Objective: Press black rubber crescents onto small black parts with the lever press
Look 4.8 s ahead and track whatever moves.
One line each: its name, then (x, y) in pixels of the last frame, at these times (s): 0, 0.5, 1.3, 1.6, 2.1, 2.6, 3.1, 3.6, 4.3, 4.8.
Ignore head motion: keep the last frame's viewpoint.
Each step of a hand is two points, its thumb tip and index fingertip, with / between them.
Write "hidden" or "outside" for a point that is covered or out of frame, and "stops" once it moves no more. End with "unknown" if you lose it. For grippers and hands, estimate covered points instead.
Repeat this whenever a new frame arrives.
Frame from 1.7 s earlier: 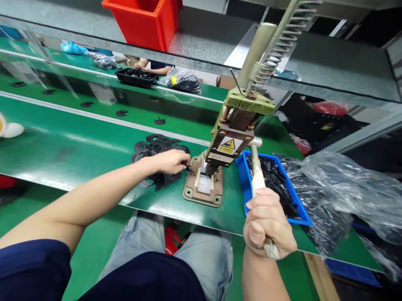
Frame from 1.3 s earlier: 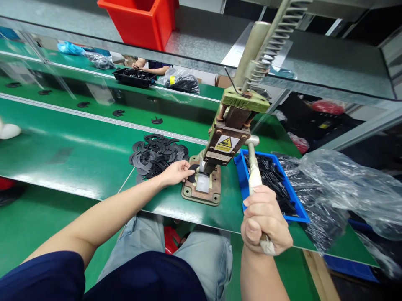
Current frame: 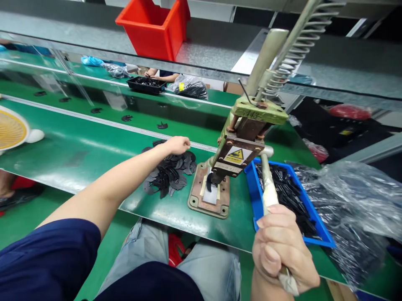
tape-wrapped press lever: (270, 196) (270, 196) (269, 199) (269, 199) (269, 198) (268, 198) (364, 165) (375, 170) stops
black rubber crescent: (209, 182) (209, 182) (209, 182) (209, 182) (209, 182) (209, 182) (203, 180) (205, 222) (199, 218) (202, 219)
black rubber crescent: hidden hidden (205, 176) (199, 177) (203, 179) (203, 180) (196, 179) (194, 219) (198, 220) (200, 223)
left hand: (190, 151)/(190, 149) (181, 154)/(180, 149) (211, 179)/(205, 181) (205, 179)/(200, 179) (208, 181)/(202, 179) (209, 182)/(201, 180) (204, 180)/(193, 180) (206, 215)/(196, 210) (205, 209)/(196, 204) (210, 214)/(205, 206)
right hand: (268, 243)/(264, 254) (269, 243)/(263, 254) (265, 242)/(263, 254) (266, 244)/(264, 255) (268, 245)/(264, 256) (271, 246)/(265, 254) (304, 185)/(359, 159) (204, 212)/(208, 211) (207, 223)/(205, 218) (213, 226)/(209, 218)

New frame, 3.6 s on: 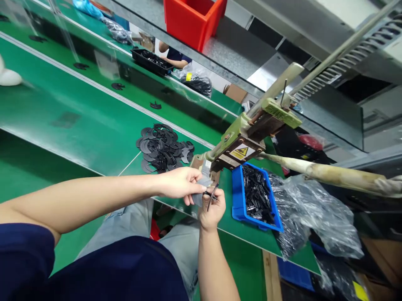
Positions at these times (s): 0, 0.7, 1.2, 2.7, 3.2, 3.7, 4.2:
black rubber crescent: (210, 198) (204, 195) (207, 196) (197, 126) stops
black rubber crescent: (202, 194) (202, 196) (204, 199) (197, 126) stops
small black plastic part: hidden hidden hidden hidden hidden (264, 204) (209, 208)
left hand: (213, 192)/(201, 189) (209, 189)/(200, 184) (212, 193)/(206, 188) (154, 159)/(150, 149) (170, 169)/(171, 157) (189, 185)/(193, 174) (206, 211)/(212, 206)
right hand: (205, 192)/(206, 193) (205, 201)/(203, 198) (209, 204)/(208, 197) (257, 199)/(256, 198) (263, 203)/(264, 196) (264, 203)/(261, 198) (217, 207)/(212, 211)

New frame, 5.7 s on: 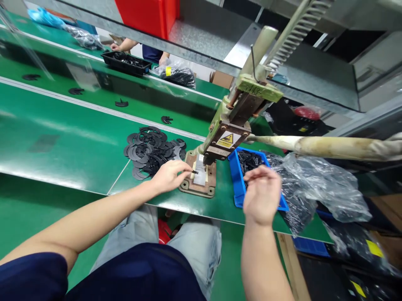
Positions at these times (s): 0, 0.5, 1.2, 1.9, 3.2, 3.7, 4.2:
tape-wrapped press lever: (327, 146) (326, 147) (253, 174) stops
small black plastic part: (194, 172) (201, 167) hidden hidden hidden hidden hidden
black rubber crescent: hidden hidden hidden hidden (189, 162) (199, 161) (197, 167)
left hand: (190, 174)/(192, 173) (196, 167)/(199, 169) (192, 161)/(196, 160) (149, 133)/(155, 130) (195, 165)/(187, 163) (204, 167)/(197, 165) (203, 167)/(201, 164)
right hand: (260, 178)/(261, 169) (338, 145)/(318, 147) (247, 203)/(246, 212) (251, 205)/(246, 212) stops

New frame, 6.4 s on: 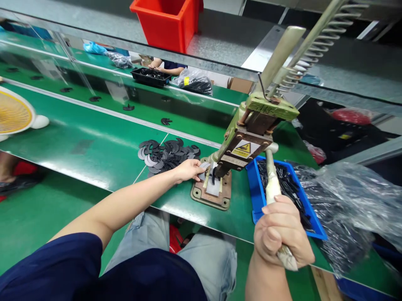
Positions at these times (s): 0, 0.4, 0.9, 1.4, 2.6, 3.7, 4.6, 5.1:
tape-wrapped press lever: (273, 191) (273, 191) (271, 188) (334, 158) (354, 164) stops
small black plastic part: hidden hidden hidden (214, 176) (214, 203) hidden hidden hidden
black rubber crescent: (214, 176) (214, 176) (214, 176) (212, 174) (204, 197) (191, 134) (191, 118) (191, 118)
black rubber crescent: (203, 168) (207, 169) (204, 168) (195, 173) (188, 207) (192, 133) (191, 118) (191, 118)
left hand: (210, 169)/(203, 170) (213, 173)/(207, 172) (212, 175)/(206, 173) (212, 173)/(205, 172) (207, 197)/(199, 193) (189, 141)/(189, 143) (203, 150)/(203, 147) (203, 141)/(202, 134)
right hand: (270, 227)/(268, 236) (271, 227)/(267, 235) (271, 227)/(267, 237) (360, 174)/(366, 152) (210, 204)/(208, 202) (237, 209)/(238, 202) stops

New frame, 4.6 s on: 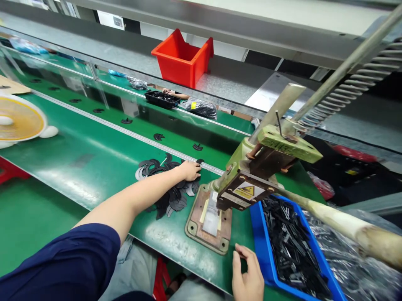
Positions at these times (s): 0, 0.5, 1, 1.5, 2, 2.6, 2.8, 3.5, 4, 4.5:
left hand: (201, 175)/(202, 171) (202, 165)/(202, 158) (199, 166)/(201, 165) (185, 163)/(181, 156) (192, 172)/(189, 165) (194, 191)/(196, 181) (192, 179)/(193, 172) (171, 168)/(172, 162) (158, 172)/(159, 167) (149, 180)/(149, 185)
right hand: (235, 255)/(236, 248) (236, 255)/(235, 248) (237, 254)/(236, 249) (236, 254)/(235, 249) (236, 255)/(235, 249) (236, 255)/(235, 250) (236, 255)/(235, 249) (236, 254)/(236, 248) (236, 256)/(234, 250) (270, 283)/(260, 270)

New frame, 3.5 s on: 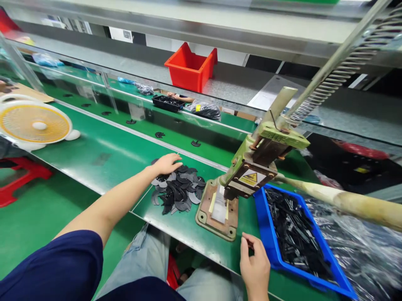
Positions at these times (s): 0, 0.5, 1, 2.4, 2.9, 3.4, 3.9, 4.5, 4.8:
tape-wrapped press lever: (342, 200) (342, 200) (342, 200) (342, 200) (342, 200) (342, 200) (367, 221) (280, 221) (280, 222)
small black plastic part: hidden hidden hidden (217, 252) (219, 259) (214, 201) (219, 201) hidden hidden
left hand: (181, 166)/(182, 161) (169, 169)/(170, 165) (164, 174)/(164, 179) (212, 257)/(218, 252) (213, 255)/(207, 254) (212, 202)/(211, 202) (214, 201)/(219, 204) (212, 198)/(216, 198) (188, 164)/(186, 160)
right hand: (244, 241)/(243, 237) (244, 241)/(242, 237) (275, 261)/(266, 252) (222, 263)/(225, 251) (217, 261)/(218, 248) (362, 267)/(341, 233) (360, 216)/(335, 225) (272, 263)/(271, 274) (275, 266)/(271, 274)

